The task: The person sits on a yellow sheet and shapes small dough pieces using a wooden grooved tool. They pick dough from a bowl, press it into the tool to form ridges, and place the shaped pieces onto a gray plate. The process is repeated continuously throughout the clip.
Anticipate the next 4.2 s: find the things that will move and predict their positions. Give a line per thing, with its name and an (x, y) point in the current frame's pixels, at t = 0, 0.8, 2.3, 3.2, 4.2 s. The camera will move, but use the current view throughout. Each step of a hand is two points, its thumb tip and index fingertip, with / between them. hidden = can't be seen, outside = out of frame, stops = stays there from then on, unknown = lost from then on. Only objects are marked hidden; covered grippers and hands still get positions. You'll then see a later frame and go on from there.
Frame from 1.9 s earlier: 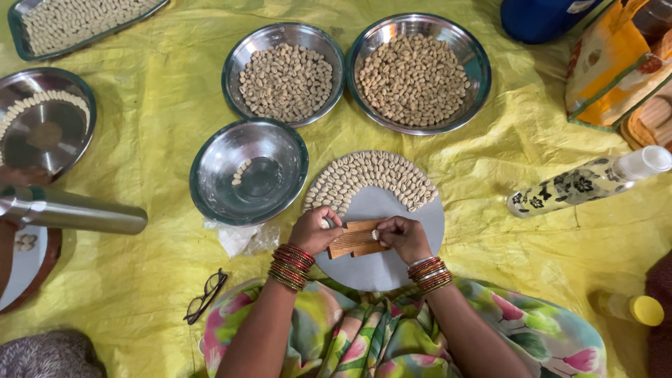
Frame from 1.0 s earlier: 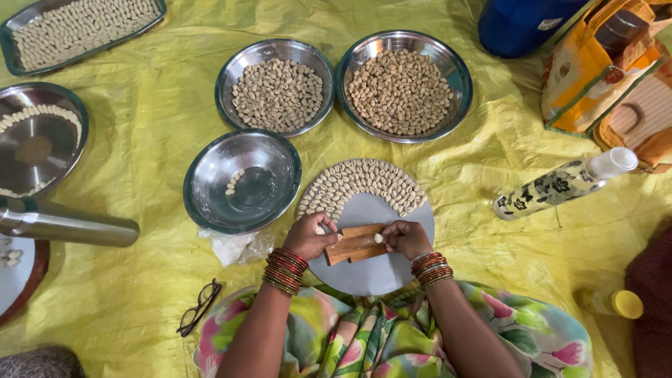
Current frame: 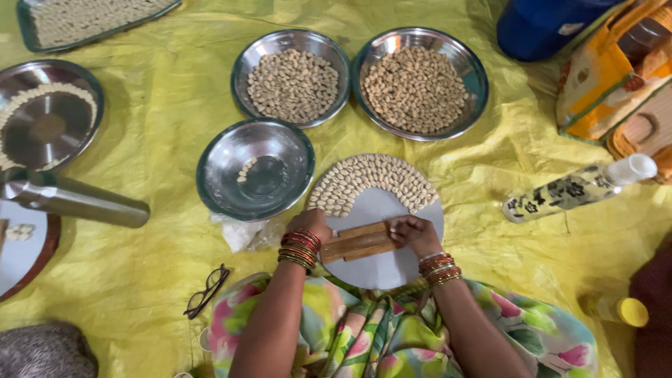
narrow grooved wooden slat: (350, 246) (365, 247) stops
lump of pale dough: (290, 207) (211, 187) (374, 213) (374, 237) (373, 234)
small dough piece: (393, 229) hidden (269, 154) stops
left hand: (334, 230)/(322, 223) (198, 177)/(186, 175) (380, 203)/(385, 196) (383, 227)/(385, 236) (386, 227)/(385, 235)
right hand: (396, 224)/(392, 223) (275, 154)/(274, 152) (390, 236)/(392, 214) (384, 239)/(386, 224) (391, 233)/(386, 222)

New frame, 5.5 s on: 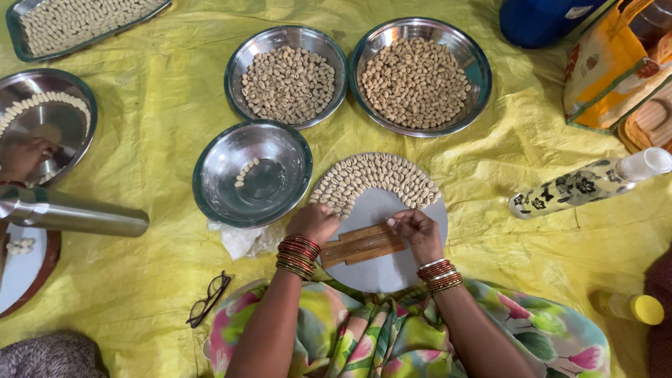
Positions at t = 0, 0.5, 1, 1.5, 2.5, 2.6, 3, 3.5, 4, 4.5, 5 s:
narrow grooved wooden slat: (352, 248) (352, 248) (362, 235) (367, 232) (365, 231) (365, 232) (365, 231) (366, 233) (365, 232) stops
small dough piece: (391, 222) (384, 232) (398, 220) (386, 224) (377, 230) (377, 230) (375, 231) (373, 232) (376, 232) (380, 232) (383, 231)
left hand: (336, 218)/(331, 221) (332, 230)/(318, 227) (341, 217)/(328, 218) (352, 217)/(342, 223) (351, 217)/(341, 222) (352, 217)/(341, 222) (352, 217)/(341, 221) (352, 219)/(339, 220) (350, 220)/(336, 219) stops
right hand: (395, 222)/(394, 218) (386, 227)/(382, 227) (397, 218)/(391, 220) (388, 223)/(386, 221) (385, 228)/(378, 226) (382, 227)/(377, 225) (381, 234)/(375, 227) (376, 234)/(374, 228) (379, 232)/(379, 228) (387, 231)/(385, 229) (391, 230)/(391, 230)

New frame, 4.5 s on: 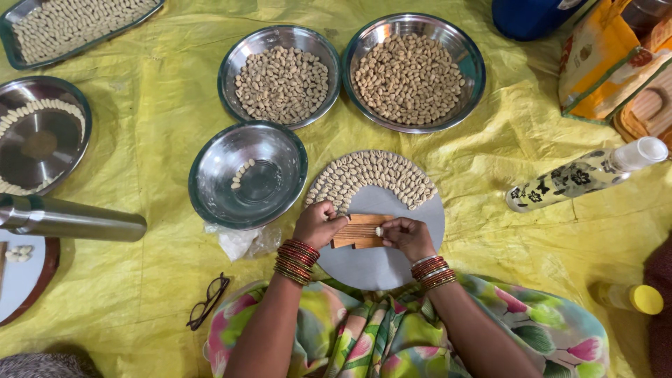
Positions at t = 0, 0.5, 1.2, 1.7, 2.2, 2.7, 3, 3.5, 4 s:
narrow grooved wooden slat: (361, 233) (359, 233) (351, 235) (347, 238) (343, 241) (345, 247) stops
lump of pale dough: hidden (325, 216) hidden hidden hidden hidden (230, 201) (221, 201) (230, 198)
small dough piece: (379, 231) (383, 231) (388, 231) (388, 229) (385, 232) (342, 198) (289, 167) (272, 165) (254, 163)
left hand: (346, 220)/(332, 221) (344, 220)/(330, 221) (340, 223)/(324, 223) (334, 230)/(316, 231) (332, 233)/(313, 229) (288, 175)/(289, 179) (210, 187)/(204, 190) (202, 192)/(195, 195) (220, 189)/(206, 191)
right hand: (386, 230)/(385, 228) (391, 229)/(391, 229) (397, 233)/(389, 226) (387, 231)/(393, 225) (395, 226)/(388, 227) (345, 190)/(341, 190) (289, 161)/(287, 162) (268, 157)/(271, 157) (280, 163)/(274, 163)

